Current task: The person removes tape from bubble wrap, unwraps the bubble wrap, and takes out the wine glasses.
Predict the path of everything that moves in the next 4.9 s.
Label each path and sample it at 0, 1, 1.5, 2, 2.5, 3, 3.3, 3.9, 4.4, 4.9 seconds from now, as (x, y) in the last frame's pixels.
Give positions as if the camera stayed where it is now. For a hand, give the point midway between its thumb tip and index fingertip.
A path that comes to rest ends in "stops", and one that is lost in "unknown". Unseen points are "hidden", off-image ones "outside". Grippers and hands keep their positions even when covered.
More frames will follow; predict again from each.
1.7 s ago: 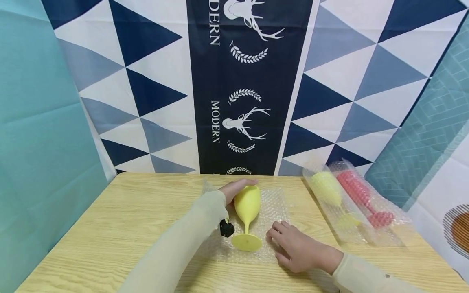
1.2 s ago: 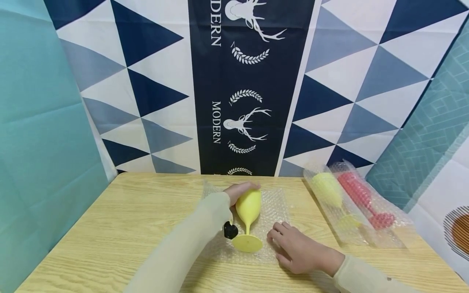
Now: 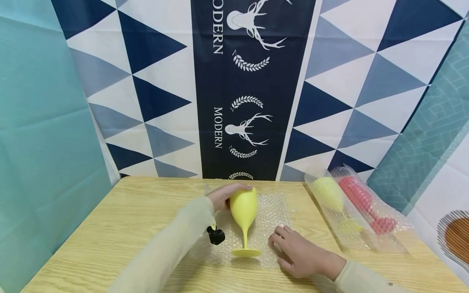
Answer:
yellow plastic wine glass: (244, 216) (245, 222) (245, 226) (246, 230) (245, 228) (225, 208) (212, 194) (193, 179) (178, 171) (165, 170)
left hand: (257, 191) (254, 193) (254, 198) (257, 205) (255, 206) (235, 187) (221, 174) (201, 160) (185, 153) (171, 154)

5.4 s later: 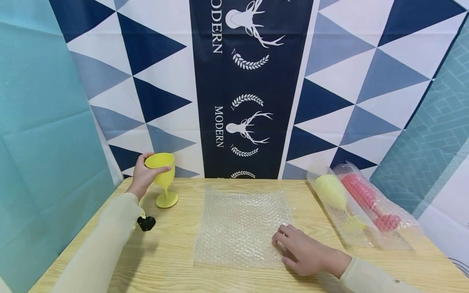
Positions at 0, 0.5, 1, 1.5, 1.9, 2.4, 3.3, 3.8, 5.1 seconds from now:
left hand: (167, 160) (164, 160) (161, 160) (158, 162) (159, 166) (183, 176) (228, 199) (237, 225) (227, 247)

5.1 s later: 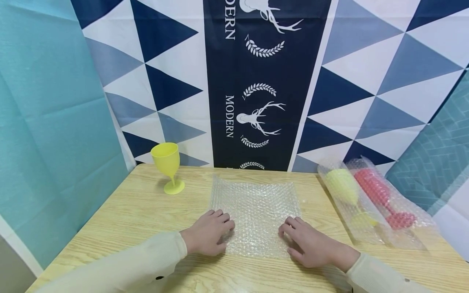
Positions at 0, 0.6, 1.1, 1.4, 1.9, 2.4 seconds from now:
right hand: (291, 242) (291, 243) (293, 243) (298, 243) (322, 221) (355, 193)

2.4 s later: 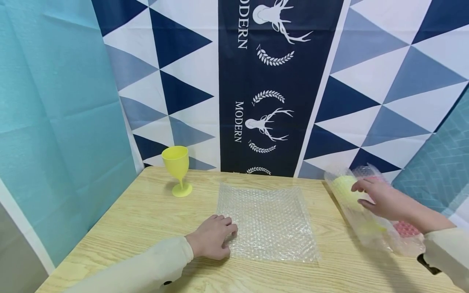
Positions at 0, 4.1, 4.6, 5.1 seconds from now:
yellow plastic wine glass: (353, 200) hidden hidden (314, 192)
clear bubble wrap sheet: (357, 208) hidden hidden (317, 199)

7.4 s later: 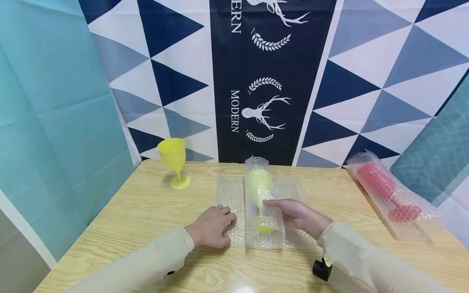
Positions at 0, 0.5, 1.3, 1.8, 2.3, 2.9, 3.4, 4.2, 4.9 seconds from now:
left hand: (237, 233) (237, 231) (258, 203) (266, 208) stops
right hand: (270, 204) (268, 206) (271, 206) (280, 197) (275, 176) (263, 174) (257, 173) stops

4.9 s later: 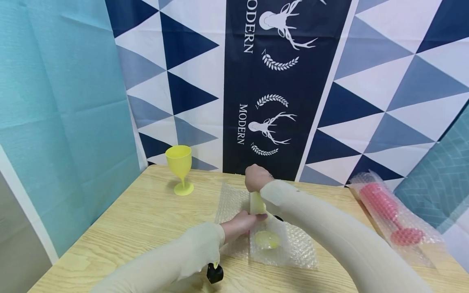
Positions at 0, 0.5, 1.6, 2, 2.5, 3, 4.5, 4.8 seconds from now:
clear bubble wrap sheet: (267, 222) (268, 222) (268, 218) (269, 217) (267, 216) (267, 216) (277, 219) (276, 220)
right hand: (260, 184) (261, 182) (270, 179) (274, 177) (275, 180) (276, 177) (298, 198) (296, 212)

